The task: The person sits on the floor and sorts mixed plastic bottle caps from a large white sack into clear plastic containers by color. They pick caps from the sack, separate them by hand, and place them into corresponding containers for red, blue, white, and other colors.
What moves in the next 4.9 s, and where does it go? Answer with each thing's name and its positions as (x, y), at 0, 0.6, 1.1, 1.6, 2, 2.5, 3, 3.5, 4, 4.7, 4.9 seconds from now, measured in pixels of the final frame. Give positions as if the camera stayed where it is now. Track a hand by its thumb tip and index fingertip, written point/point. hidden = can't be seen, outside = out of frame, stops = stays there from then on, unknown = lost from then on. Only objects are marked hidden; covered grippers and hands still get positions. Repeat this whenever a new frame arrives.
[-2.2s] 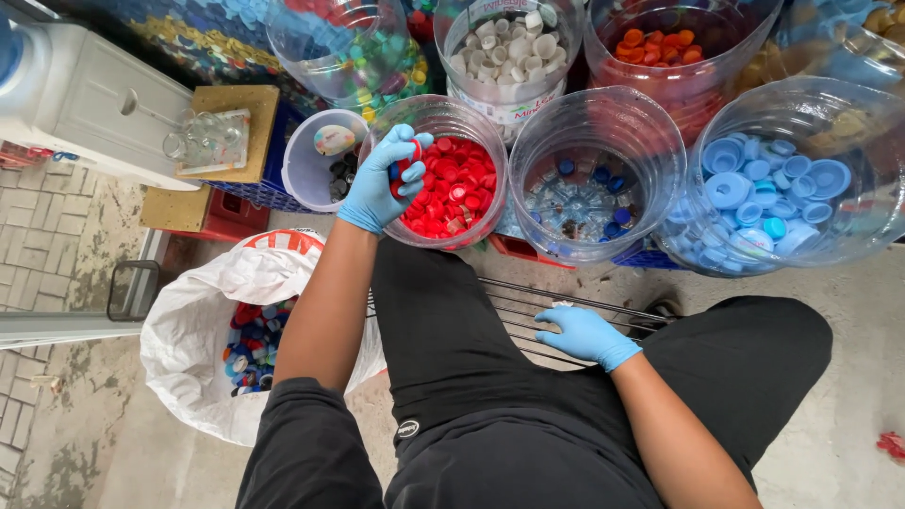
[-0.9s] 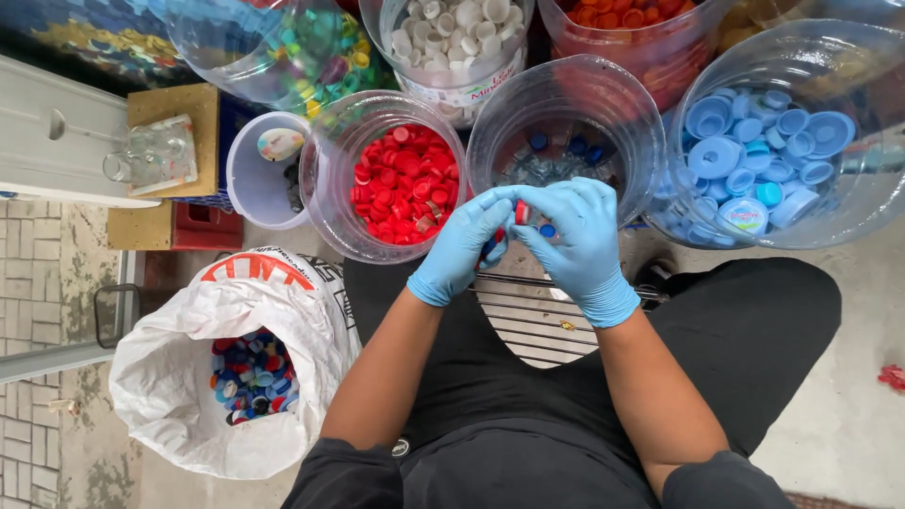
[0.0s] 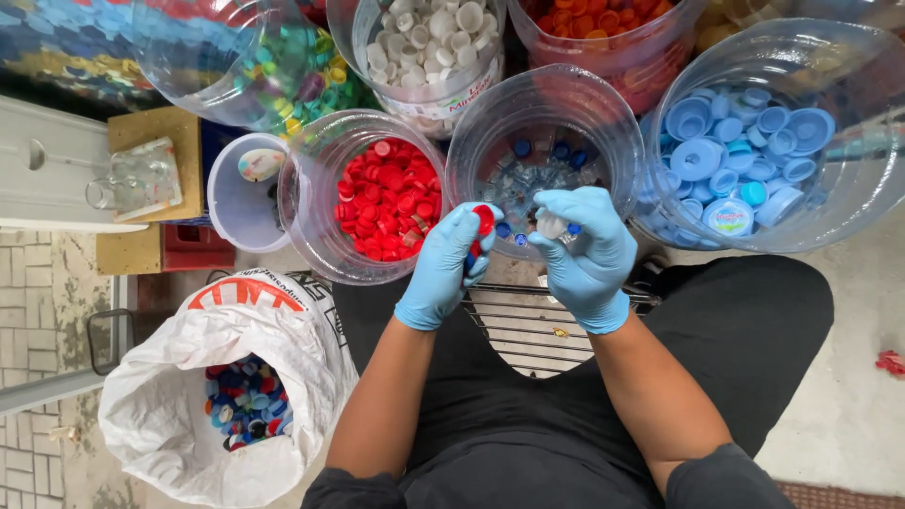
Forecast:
handful of mixed bottle caps: (475, 249) (423, 257) (428, 259) (389, 283) (392, 292) (410, 287) (429, 284) (434, 299) (449, 293) (463, 287) (461, 292)
red bottle cap with white liner: (482, 219) (441, 212) (448, 216) (422, 210) (402, 206) stops
dark blue bottle cap: hidden (421, 260) (426, 263) (382, 270) (382, 273) (424, 243) hidden hidden hidden hidden hidden
orange bottle cap: hidden hidden hidden (389, 261) (397, 264) (406, 268) (427, 265) (436, 267) (451, 265) (463, 268) (463, 273)
left hand: (481, 208)/(497, 210) (418, 211)/(446, 215) (411, 212)/(440, 221) (346, 227)/(394, 232) (355, 232)/(392, 243) (378, 235)/(413, 234) (404, 231)/(436, 230) (417, 241)/(449, 237) (463, 264)/(470, 260) (464, 257)/(474, 274) (463, 269)/(477, 278)
right hand: (527, 229)/(551, 203) (444, 96)/(445, 31) (422, 229)/(407, 199) (364, 226)/(346, 168) (388, 284)/(355, 251) (421, 252)/(416, 230) (451, 236)/(444, 197) (435, 277)/(422, 248) (445, 271)/(426, 246) (469, 278)/(450, 249) (459, 287)/(453, 255)

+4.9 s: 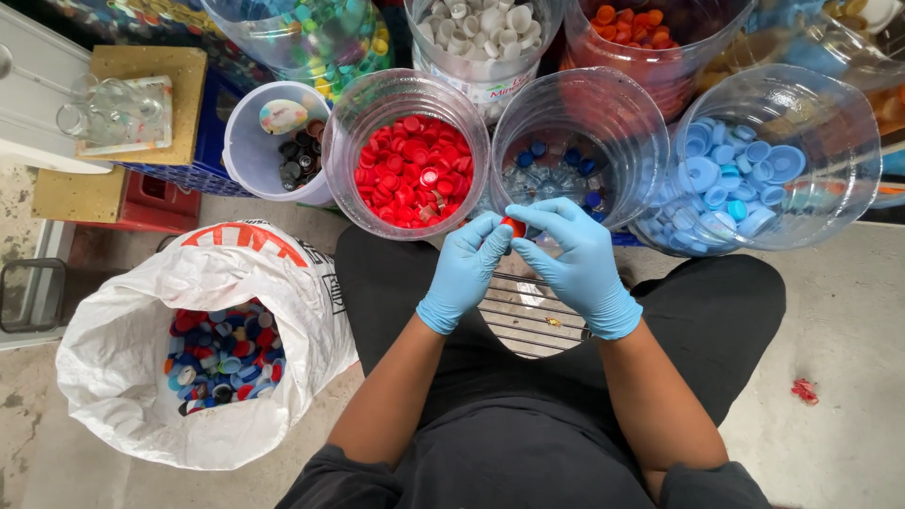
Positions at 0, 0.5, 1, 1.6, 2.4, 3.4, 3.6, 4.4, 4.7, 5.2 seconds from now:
handful of mixed bottle caps: (503, 247) (505, 257) (506, 266) (509, 245) (524, 220) (464, 213) (485, 228) (504, 239) (513, 231) (527, 217)
orange bottle cap: (513, 226) (499, 240) (515, 254) (714, 153) hidden hidden hidden hidden hidden hidden
red bottle cap: hidden hidden hidden (512, 231) (532, 198) hidden hidden hidden hidden hidden
orange bottle cap: hidden hidden hidden hidden hidden (472, 193) (503, 197) (521, 199) (560, 183) (641, 151)
left hand: (512, 224)/(520, 236) (504, 234)/(523, 230) (511, 233)/(525, 248) (509, 210)/(521, 246) (528, 179)/(533, 211) (471, 176)/(479, 160) (487, 162)/(508, 164) (526, 196)/(527, 165) (528, 195)/(531, 161) (530, 198)/(539, 198)
right hand: (511, 237)/(513, 204) (498, 251)/(499, 219) (499, 261)/(517, 246) (701, 146)/(688, 137) (551, 204)/(545, 156) (522, 211)/(517, 175) (513, 215)/(515, 180) (528, 204)/(520, 179) (531, 204)/(518, 176) (652, 140)/(621, 120)

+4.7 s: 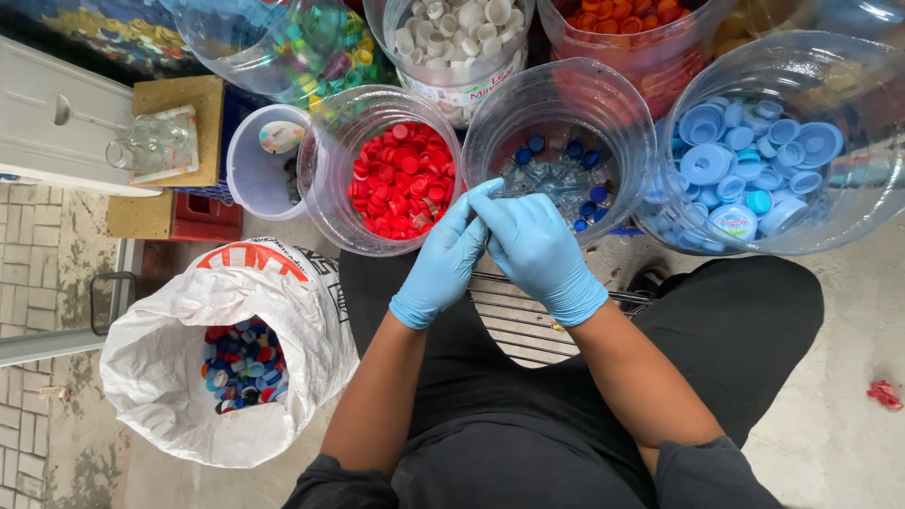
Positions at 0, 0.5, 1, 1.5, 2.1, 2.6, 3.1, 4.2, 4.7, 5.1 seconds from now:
handful of mixed bottle caps: (475, 250) (490, 235) (473, 236) (394, 203) hidden hidden hidden (471, 260) (471, 261) hidden
orange bottle cap: (512, 202) (584, 166) hidden hidden hidden hidden hidden hidden hidden hidden
red bottle cap: hidden (491, 235) (476, 218) hidden hidden hidden hidden hidden hidden hidden
white bottle cap: hidden hidden hidden (393, 192) (457, 212) (477, 219) (482, 228) (487, 228) (482, 230) (478, 232)
left hand: (485, 213)/(492, 175) (491, 215)/(503, 213) (471, 203)/(489, 205) (385, 167)/(393, 155) (466, 212)/(466, 171) (480, 225)/(479, 172) (477, 224)/(492, 201) (481, 203)/(496, 215) (464, 202)/(482, 224) (478, 210)/(483, 224)
right hand: (489, 222)/(471, 195) (598, 153)/(557, 136) unknown

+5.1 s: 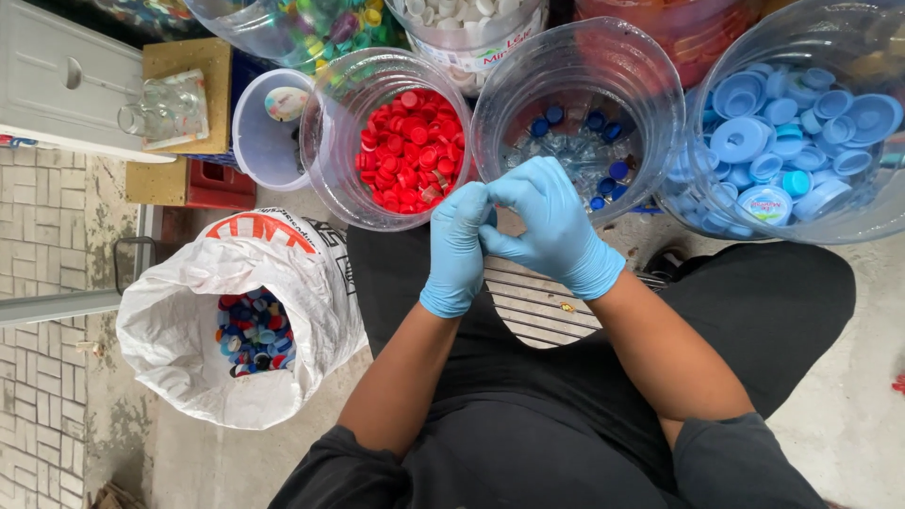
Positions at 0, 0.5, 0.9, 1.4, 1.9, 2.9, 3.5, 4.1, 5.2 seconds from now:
handful of mixed bottle caps: hidden hidden hidden hidden hidden (471, 253) (510, 247) hidden hidden
white bottle cap: (486, 210) (483, 212) (484, 176) (486, 109) hidden hidden hidden hidden hidden
light blue bottle cap: hidden hidden hidden (449, 196) (400, 219) (869, 104) hidden hidden hidden
dark blue bottle cap: hidden hidden hidden hidden hidden (467, 250) (507, 241) (518, 247) (528, 244)
left hand: (487, 187)/(492, 202) (475, 185)/(490, 206) (457, 179)/(474, 198) (427, 174)/(466, 204) (404, 214)/(422, 204) (460, 204)/(483, 199) (515, 244)/(523, 198) (536, 258)/(530, 230) (517, 237)/(519, 236)
right hand: (471, 222)/(481, 196) (475, 221)/(489, 210) (466, 223)/(481, 219) (483, 101)/(485, 114) outside (826, 112)/outside (501, 261)/(497, 230) (538, 261)/(510, 223) (561, 264)/(536, 234)

